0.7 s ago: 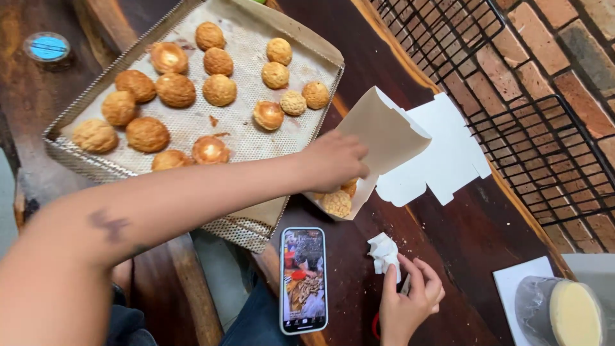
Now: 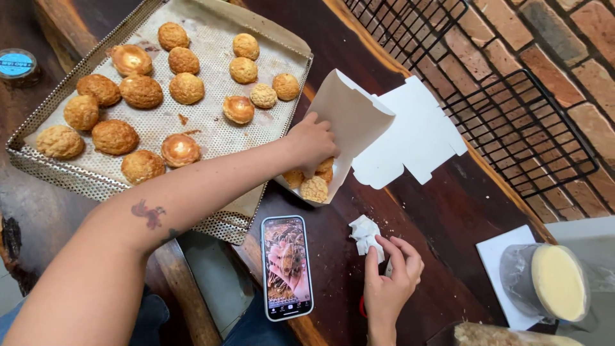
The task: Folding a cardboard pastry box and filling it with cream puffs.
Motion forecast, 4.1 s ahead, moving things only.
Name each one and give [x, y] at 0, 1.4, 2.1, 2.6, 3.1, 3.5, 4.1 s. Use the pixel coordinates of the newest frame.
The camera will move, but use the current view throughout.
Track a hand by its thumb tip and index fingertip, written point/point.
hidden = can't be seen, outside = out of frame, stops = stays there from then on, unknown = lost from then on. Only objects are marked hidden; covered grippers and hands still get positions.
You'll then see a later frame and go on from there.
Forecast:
round golden cream puff: [82, 112] [82, 112] [89, 115] [86, 91] [326, 178] [312, 182] [312, 182]
left hand: [304, 173]/[329, 158] [306, 159]/[321, 153] [102, 133]/[77, 110] [97, 115]/[63, 84] [312, 189]/[323, 165] [246, 140]/[261, 109] [72, 175]/[50, 140]

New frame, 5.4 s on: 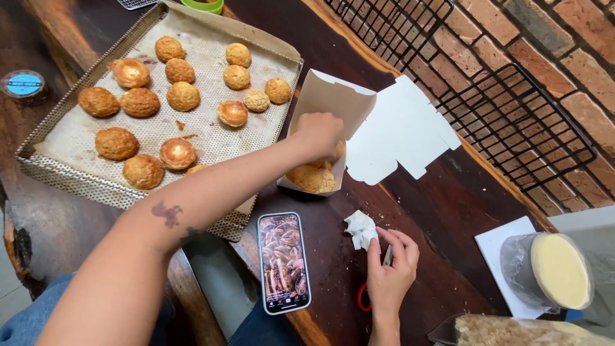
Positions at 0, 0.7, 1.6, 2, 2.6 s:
flat white cardboard box blank: [401, 132] [401, 132] [401, 132] [402, 128] [462, 104]
pale oval cream puff: [336, 149] hidden [265, 131] stops
left hand: [326, 160]/[329, 142] [311, 157]/[306, 142] [280, 192]/[273, 172] [290, 209]/[287, 199] [288, 189]/[288, 173]
right hand: [374, 241]/[380, 231] [367, 245]/[373, 233] [358, 156]/[360, 149] [352, 176]/[362, 159] [507, 123]/[502, 128]

